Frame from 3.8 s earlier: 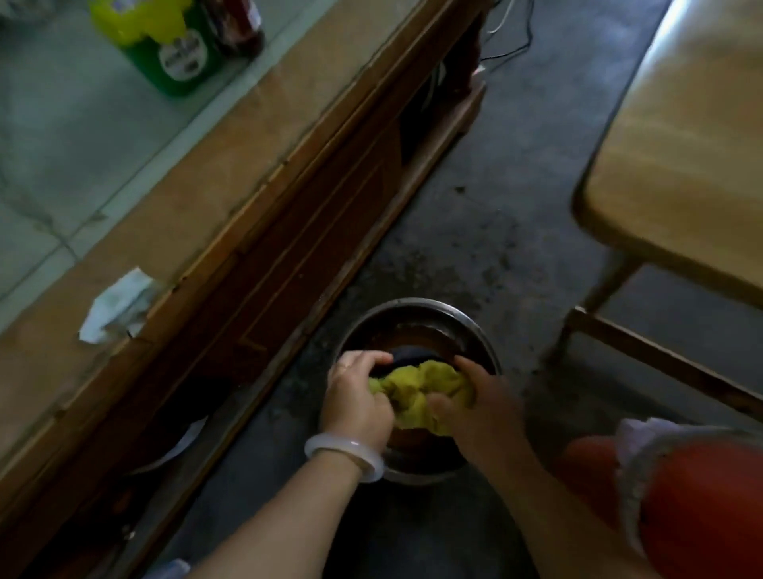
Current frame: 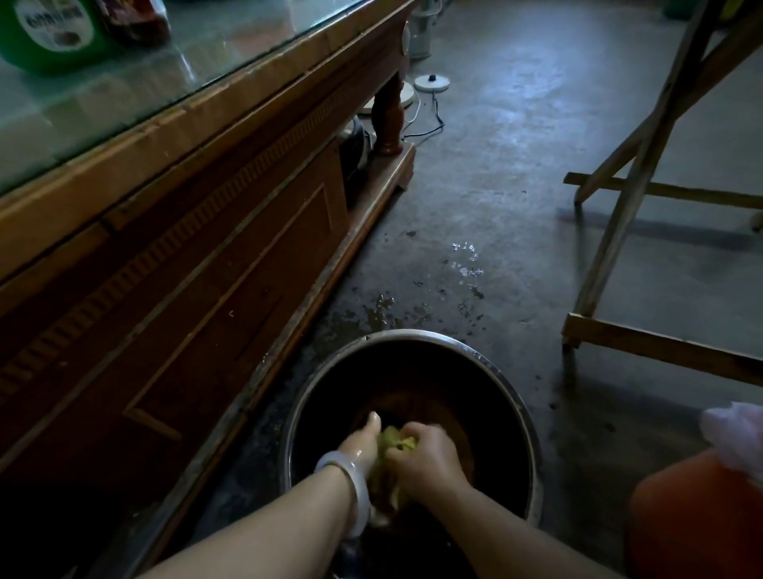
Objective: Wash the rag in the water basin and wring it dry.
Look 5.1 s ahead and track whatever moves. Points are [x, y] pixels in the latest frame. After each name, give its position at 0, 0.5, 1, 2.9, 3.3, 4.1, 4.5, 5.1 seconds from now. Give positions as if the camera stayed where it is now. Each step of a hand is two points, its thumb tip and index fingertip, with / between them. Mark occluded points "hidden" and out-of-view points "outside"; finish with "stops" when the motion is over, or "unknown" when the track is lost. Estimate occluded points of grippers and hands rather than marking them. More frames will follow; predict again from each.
yellow rag with black trim: [391, 456] [389, 406] [393, 440] [367, 446] [400, 459] [402, 364] [402, 368] [420, 421]
right hand: [387, 451]/[390, 446] [364, 381]/[373, 404] [406, 447]/[420, 396] [355, 416]/[352, 429] [401, 385]/[408, 410] [421, 369]/[383, 352] [398, 387]/[379, 365] [397, 439]/[384, 430]

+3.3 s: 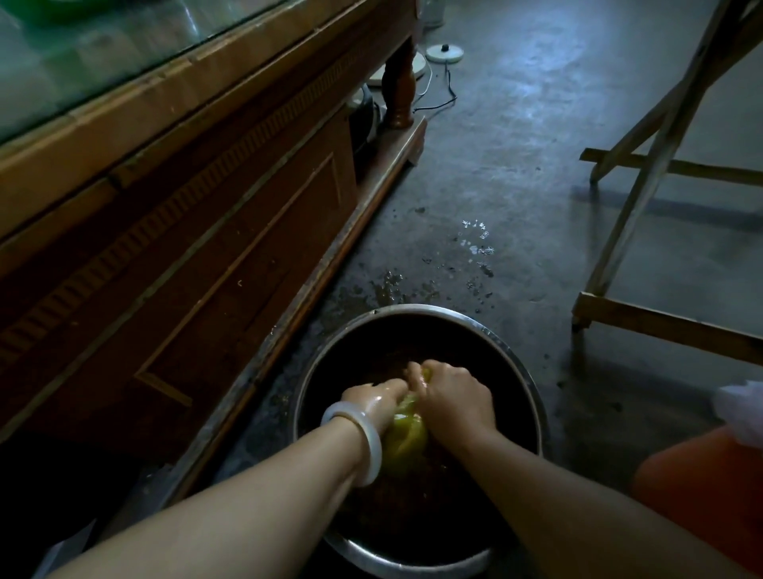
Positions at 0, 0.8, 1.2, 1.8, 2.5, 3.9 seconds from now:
yellow rag with black trim: [405, 430] [410, 335] [410, 339] [427, 392] [401, 396] [406, 399]
left hand: [410, 385]/[405, 396] [416, 389]/[411, 364] [410, 326]/[415, 324] [391, 394]/[431, 324] [401, 435]/[402, 416] [408, 444]/[411, 430]
right hand: [408, 358]/[414, 383] [430, 338]/[391, 321] [406, 356]/[386, 336] [404, 407]/[391, 399] [393, 420]/[392, 376] [407, 416]/[404, 388]

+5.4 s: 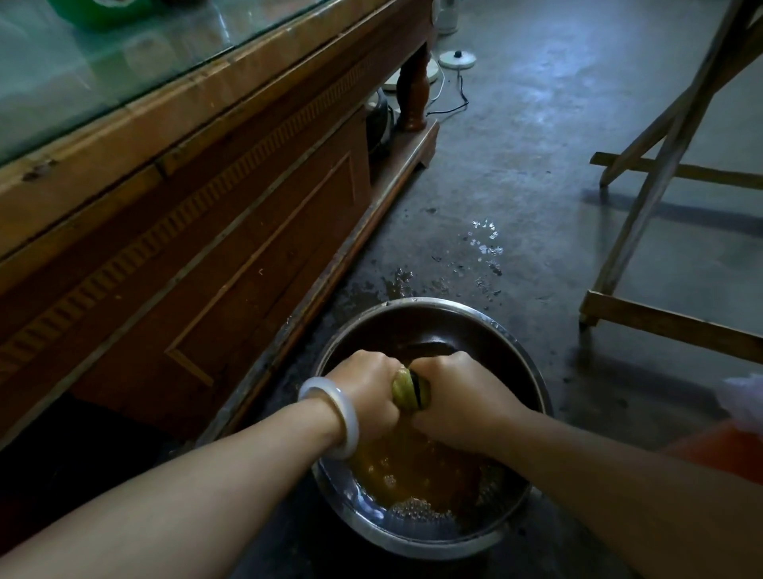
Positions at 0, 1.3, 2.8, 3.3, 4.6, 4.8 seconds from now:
yellow rag with black trim: [409, 389] [432, 344] [413, 344] [397, 327] hidden hidden
left hand: [385, 397]/[397, 399] [381, 354]/[425, 299] [438, 393]/[405, 378] [382, 334]/[387, 320] unknown
right hand: [414, 410]/[414, 396] [411, 351]/[403, 359] [418, 329]/[418, 315] [408, 346]/[414, 295] unknown

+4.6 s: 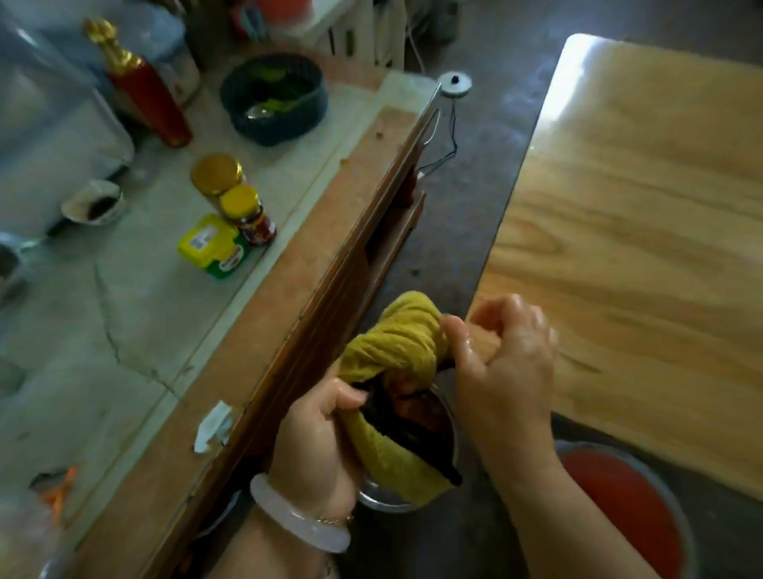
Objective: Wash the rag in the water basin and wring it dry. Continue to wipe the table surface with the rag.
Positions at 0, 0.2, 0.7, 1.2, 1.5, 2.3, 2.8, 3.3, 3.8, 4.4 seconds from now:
yellow rag with black trim: [396, 382] [521, 340] outside outside outside outside [760, 279] outside outside [661, 305]
left hand: [371, 401]/[411, 358] [538, 384]/[516, 299] outside outside outside/[752, 233] [636, 193]/[625, 204] [661, 218]/[651, 230] outside [720, 283]/outside [605, 350]/[628, 344]
right hand: [445, 315]/[460, 322] [590, 280]/[506, 344] outside outside outside outside outside outside outside [712, 362]/[675, 340]

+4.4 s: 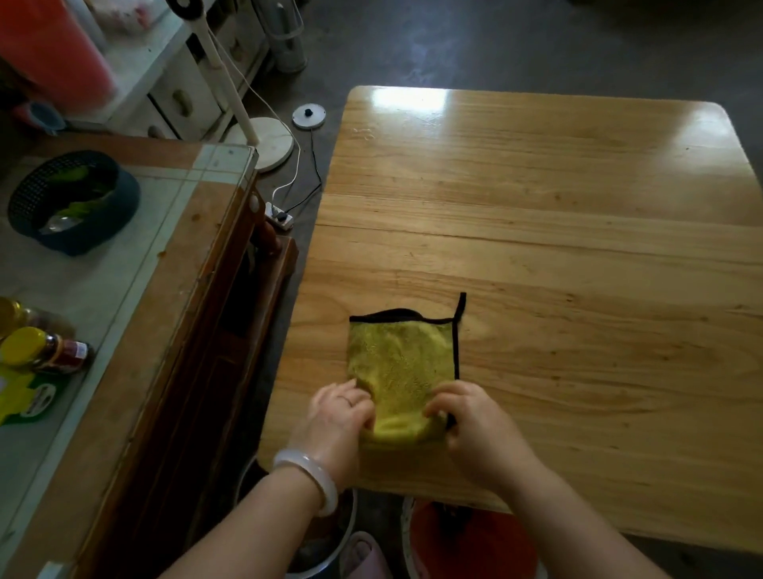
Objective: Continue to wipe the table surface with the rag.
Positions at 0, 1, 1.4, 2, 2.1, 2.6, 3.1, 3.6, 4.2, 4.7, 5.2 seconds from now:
yellow rag with black trim: [403, 372] [357, 346] [352, 383] [339, 367] [337, 395] [472, 428] [535, 389] [386, 359] [398, 264] [394, 271] [445, 214]
left hand: [361, 430]/[381, 417] [338, 366]/[333, 337] [321, 382]/[322, 386] [289, 342]/[293, 338] [289, 372]/[289, 368] [436, 403]/[430, 407] [471, 377]/[479, 348] [371, 358]/[358, 327] [388, 260]/[373, 233] [342, 267]/[348, 249] [370, 223]/[368, 188]
right hand: [443, 417]/[415, 404] [328, 351]/[324, 318] [318, 416]/[310, 357] [287, 391]/[306, 332] [291, 430]/[299, 369] [435, 473]/[427, 413] [488, 385]/[511, 348] [358, 400]/[338, 364] [370, 274]/[376, 237] [365, 296]/[345, 273] [414, 214]/[418, 186]

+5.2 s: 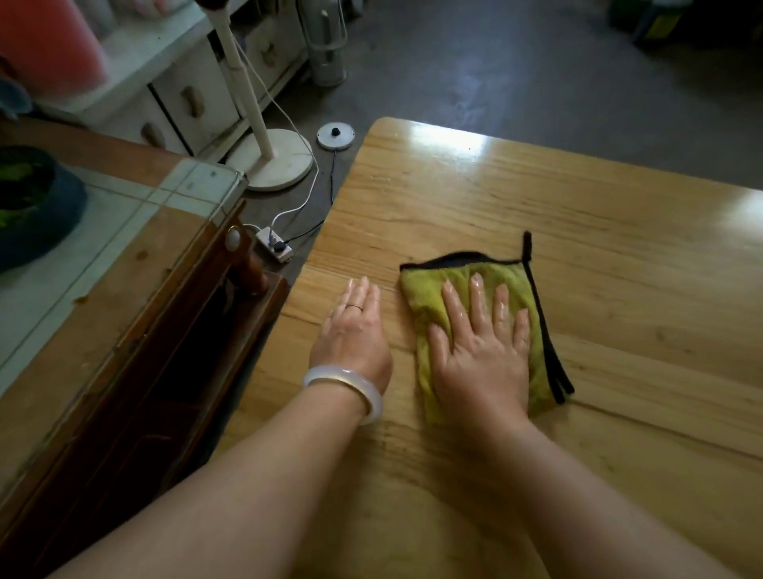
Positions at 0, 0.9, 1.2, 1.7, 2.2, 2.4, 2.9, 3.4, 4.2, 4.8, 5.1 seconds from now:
yellow rag with black trim: [483, 334] [478, 234] [407, 240] [530, 208] [519, 365] [563, 356] [660, 271] [591, 234] [691, 309] [735, 250] outside
left hand: [364, 322]/[371, 267] [376, 329]/[375, 302] [374, 335]/[370, 307] [372, 329]/[371, 293] [369, 328]/[362, 293] [392, 304]/[387, 264] [521, 280]/[510, 233] [516, 289]/[490, 256] [530, 284]/[504, 238] [534, 283]/[503, 240] [523, 282]/[501, 241]
right hand: [433, 324]/[447, 278] [438, 217]/[456, 189] [371, 250]/[355, 222] [487, 193]/[504, 168] [469, 381]/[467, 334] [526, 377]/[511, 326] [619, 249]/[637, 219] [554, 230]/[551, 194] [638, 289]/[656, 252] [694, 228]/[706, 200] outside

